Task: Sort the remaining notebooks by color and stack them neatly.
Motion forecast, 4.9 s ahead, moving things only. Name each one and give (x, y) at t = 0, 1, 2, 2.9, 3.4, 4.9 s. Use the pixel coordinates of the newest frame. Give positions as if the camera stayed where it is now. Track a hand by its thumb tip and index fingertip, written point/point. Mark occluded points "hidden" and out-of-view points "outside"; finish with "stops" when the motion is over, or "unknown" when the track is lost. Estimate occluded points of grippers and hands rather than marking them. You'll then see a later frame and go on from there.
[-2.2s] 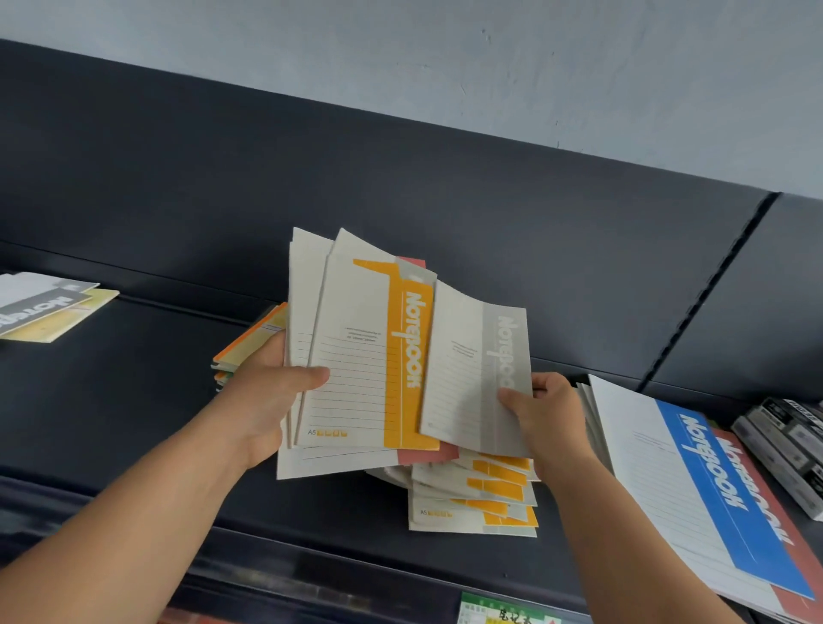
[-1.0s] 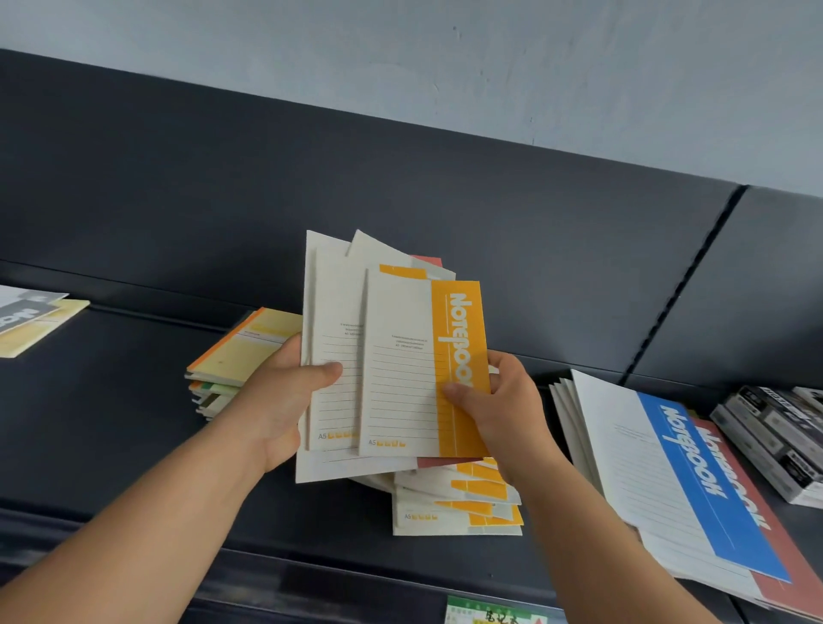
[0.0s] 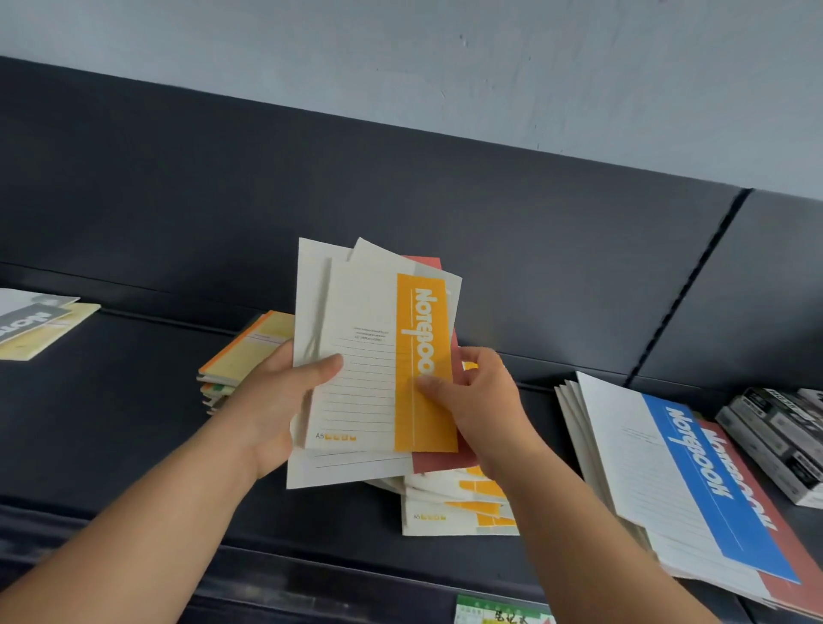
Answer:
yellow-striped notebook paired with a gray one: (383, 356) (467, 381) (428, 369) stops
large red-striped notebook: (375, 463) (317, 344) (567, 376) (732, 499) (780, 505) hidden
left hand: (343, 362)/(350, 340) (269, 334)/(287, 323) (496, 350)/(508, 343) (665, 480)/(617, 429) (597, 474)/(558, 390) outside
right hand: (418, 363)/(448, 348) (496, 385)/(497, 386) (614, 383)/(607, 380) (759, 492)/(752, 480) (660, 469)/(652, 413) outside

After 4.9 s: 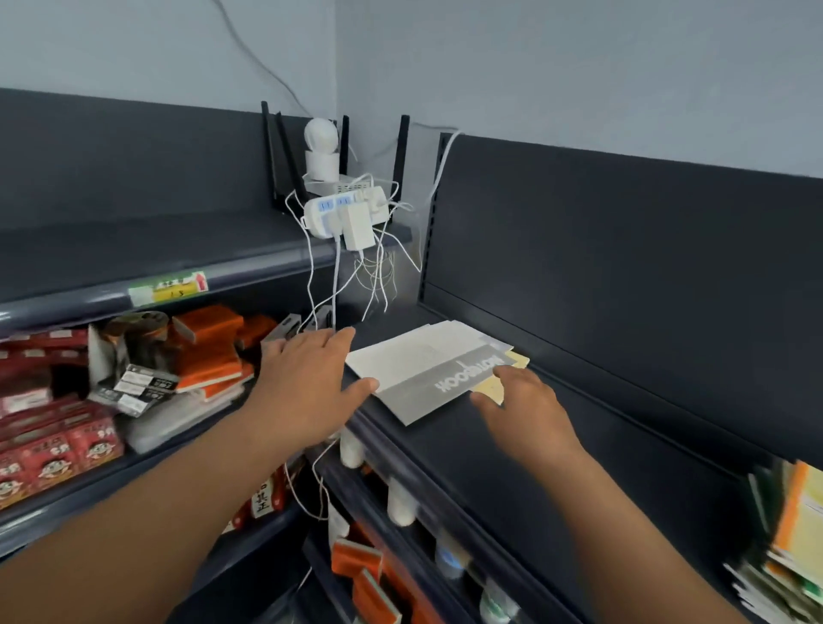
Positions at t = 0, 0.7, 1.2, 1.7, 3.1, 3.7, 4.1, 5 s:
large gray-striped notebook: (424, 371) (429, 390) (430, 386) (525, 416) (496, 395) (544, 463) (528, 450) (528, 407)
pair of small gray-striped notebooks: (463, 332) (463, 332) (462, 325) (436, 368) (528, 315) (599, 390) (583, 378) (582, 297)
small yellow Gambit notepad: hidden hidden hidden hidden hidden (487, 375) (476, 346) (521, 391)
yellow Gambit notepad with orange spine: hidden hidden hidden (395, 404) (435, 423) (472, 482) (456, 468) (445, 446)
left hand: (380, 371)/(354, 315) (416, 338)/(414, 331) (407, 329)/(407, 338) (400, 339)/(408, 337) (445, 325)/(453, 340) (466, 371)/(460, 343) (445, 322)/(457, 319) (490, 369)/(500, 356)
right hand: (473, 390)/(495, 366) (460, 363)/(486, 362) (453, 361)/(456, 365) (538, 393)/(539, 383) (495, 374)/(509, 373) (547, 445)/(560, 438) (531, 431)/(543, 423) (505, 353)/(574, 376)

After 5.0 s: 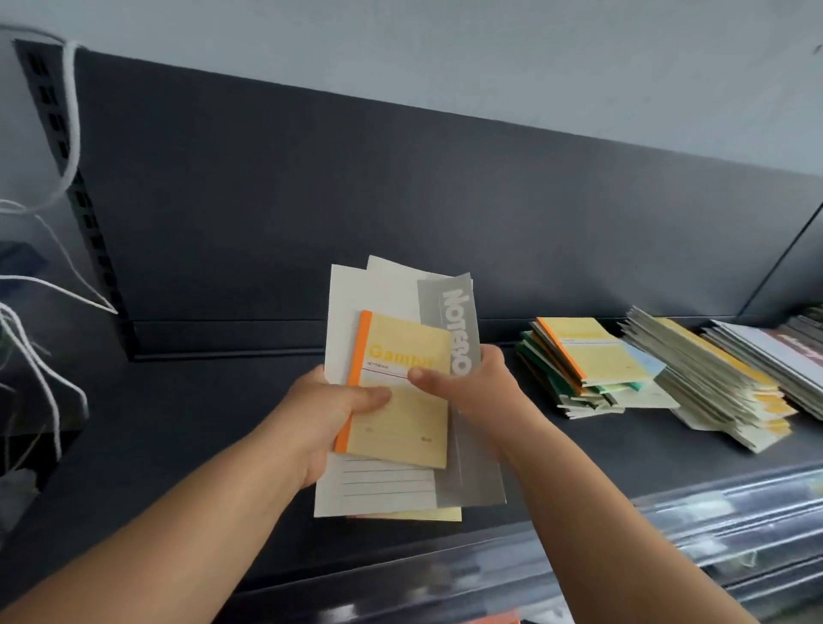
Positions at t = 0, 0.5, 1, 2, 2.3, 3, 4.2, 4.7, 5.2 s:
large gray-striped notebook: (405, 399) (470, 383) (453, 345) (593, 314) (661, 320) (726, 325) (732, 352) stops
pair of small gray-striped notebooks: (405, 269) (574, 276) (562, 238) (737, 218) (796, 239) (808, 302) (798, 323) (737, 338) (732, 345)
small yellow Gambit notepad: (396, 390) (570, 372) (633, 334) (582, 351) (569, 355) (569, 355) (569, 355) (569, 355) hidden
yellow Gambit notepad with orange spine: (411, 515) (577, 493) (577, 443) (719, 396) (750, 386) (804, 369) (752, 349) (706, 334) (573, 339)
left hand: (394, 398)/(382, 374) (528, 387)/(536, 386) (534, 359)/(531, 348) (686, 311)/(681, 306) (739, 302)/(748, 303) (776, 305)/(772, 306) (760, 319)/(748, 310) (707, 308)/(688, 308) (581, 326)/(549, 326)
right hand: (404, 372)/(453, 350) (587, 363)/(580, 357) (644, 323)/(641, 321) (730, 314)/(730, 313) (799, 317)/(788, 314) outside (778, 338)/(759, 326) (734, 346)/(724, 334) (726, 339)/(717, 316)

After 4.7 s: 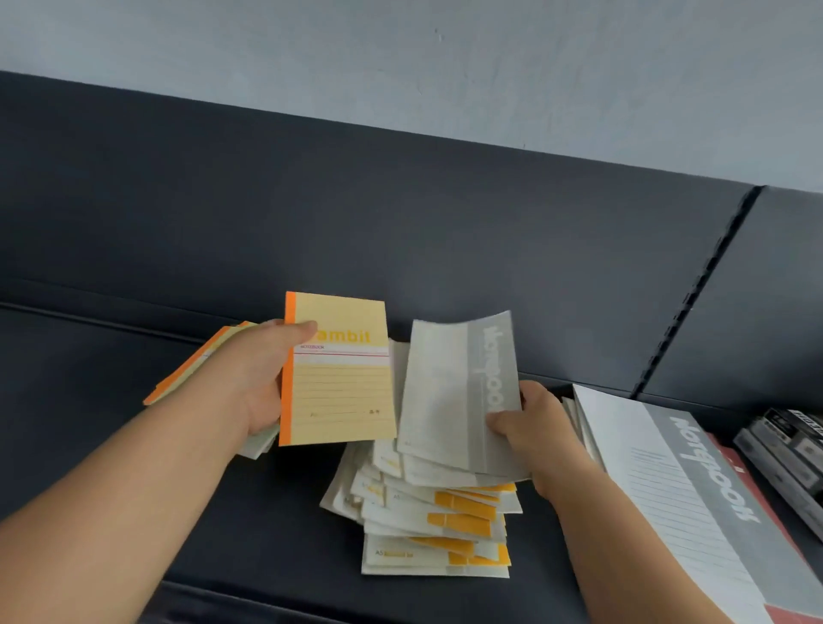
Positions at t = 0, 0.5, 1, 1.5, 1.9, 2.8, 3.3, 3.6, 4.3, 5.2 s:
pair of small gray-striped notebooks: (460, 399) (442, 406) stops
yellow Gambit notepad with orange spine: (337, 369) (259, 351) (245, 369) (239, 368) (236, 359) (195, 373) (178, 396) (177, 401) (119, 390) (149, 401)
stack of small colored notepads: (212, 386) (212, 386) (235, 395) (239, 397) (232, 388) (196, 370) (190, 372) (191, 367) (125, 356) (164, 364)
left hand: (321, 329)/(329, 330) (244, 333)/(244, 331) (229, 346)/(223, 325) (240, 349)/(240, 372) (224, 336)/(232, 361) (148, 372)/(206, 336) (145, 401)/(192, 323) (147, 407)/(169, 303) (78, 302)/(152, 261) (125, 289)/(201, 346)
right hand: (490, 417)/(492, 397) (459, 398)/(490, 369) (293, 363)/(309, 351) (282, 350)/(284, 375) (261, 347)/(268, 369) (183, 393)/(235, 350) (190, 428)/(232, 342) (190, 432)/(231, 351) (130, 396)/(247, 312) (135, 314)/(249, 292)

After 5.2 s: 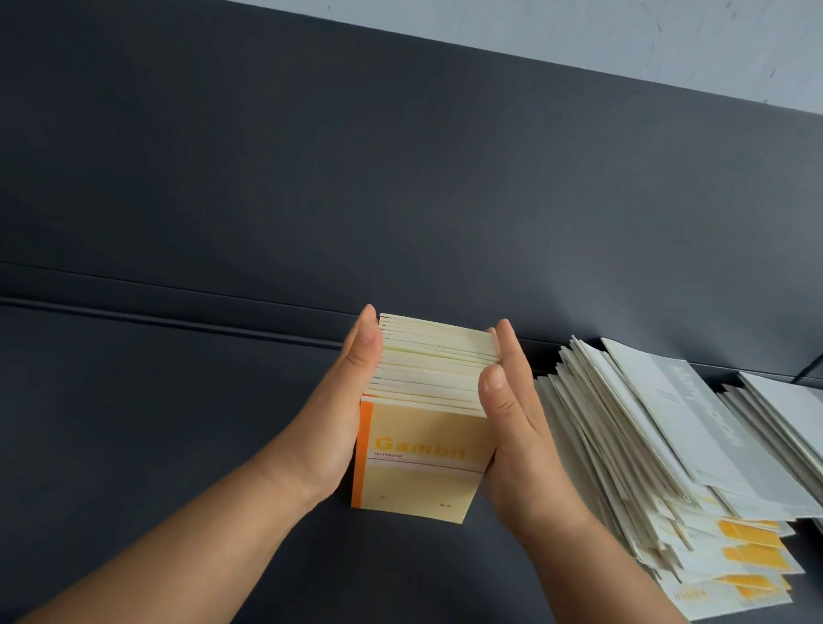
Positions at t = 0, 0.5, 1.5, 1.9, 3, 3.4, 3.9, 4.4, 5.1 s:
yellow Gambit notepad with orange spine: (419, 461) (422, 470) (420, 462) (423, 465) (393, 404) (395, 387) (389, 382) (390, 379) (380, 369)
stack of small colored notepads: (427, 412) (431, 415) (427, 416) (428, 416) (393, 413) (391, 410) (384, 409) (385, 403) (376, 401)
left hand: (371, 318)/(367, 359) (439, 446)/(377, 304) (425, 484)/(394, 314) (404, 479)/(387, 317) (384, 374)/(379, 392) (373, 352)/(365, 373) (404, 431)/(348, 333) (364, 455)/(379, 377) (359, 456)/(381, 369)
right hand: (496, 378)/(499, 308) (430, 456)/(502, 328) (428, 481)/(441, 368) (432, 488)/(447, 369) (413, 382)/(415, 399) (409, 361)/(413, 392) (391, 422)/(417, 367) (373, 456)/(392, 384) (376, 454)/(404, 380)

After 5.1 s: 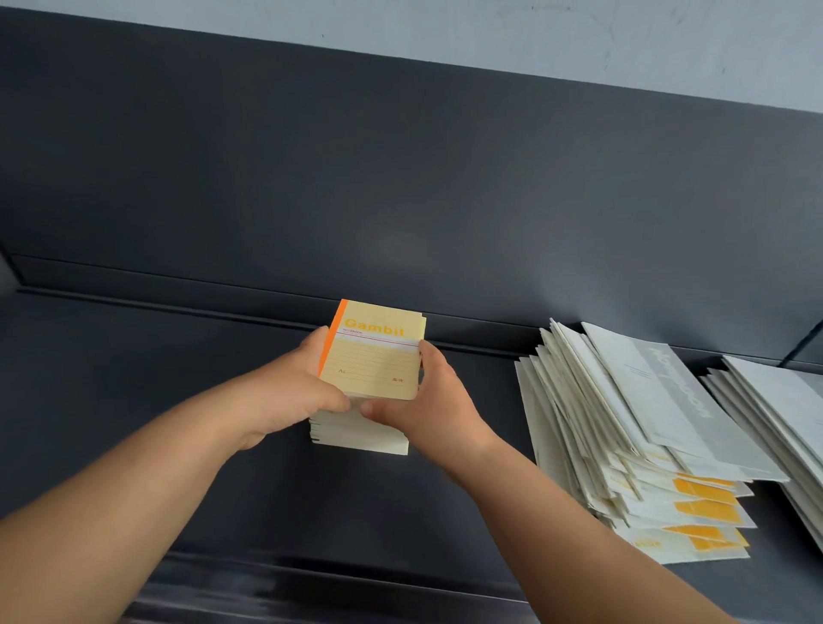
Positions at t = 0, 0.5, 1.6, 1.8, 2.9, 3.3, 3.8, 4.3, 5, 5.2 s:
pair of small gray-striped notebooks: (669, 396) (669, 396) (669, 396) (664, 399) (645, 397) (687, 399) (685, 391) (629, 350) (598, 431) (604, 431)
stack of gray- and yellow-striped notebooks: (647, 419) (647, 419) (626, 421) (606, 415) (613, 416) (647, 414) (645, 399) (590, 351) (559, 403) (566, 405)
left hand: (344, 412)/(366, 341) (444, 390)/(398, 292) (655, 380)/(556, 363) (644, 378)/(546, 375) (653, 393)/(595, 387) (700, 398)/(628, 388) (690, 391)/(653, 390) (634, 384)/(611, 327) (623, 453)/(573, 329) (617, 440)/(569, 320)
right hand: (358, 409)/(386, 350) (449, 422)/(465, 350) (775, 406)/(786, 434) (745, 388)/(733, 390) (678, 404)/(669, 410) (723, 414)/(720, 419) (745, 399)/(729, 383) (684, 407)/(663, 371) (664, 443)/(643, 372) (661, 433)/(638, 369)

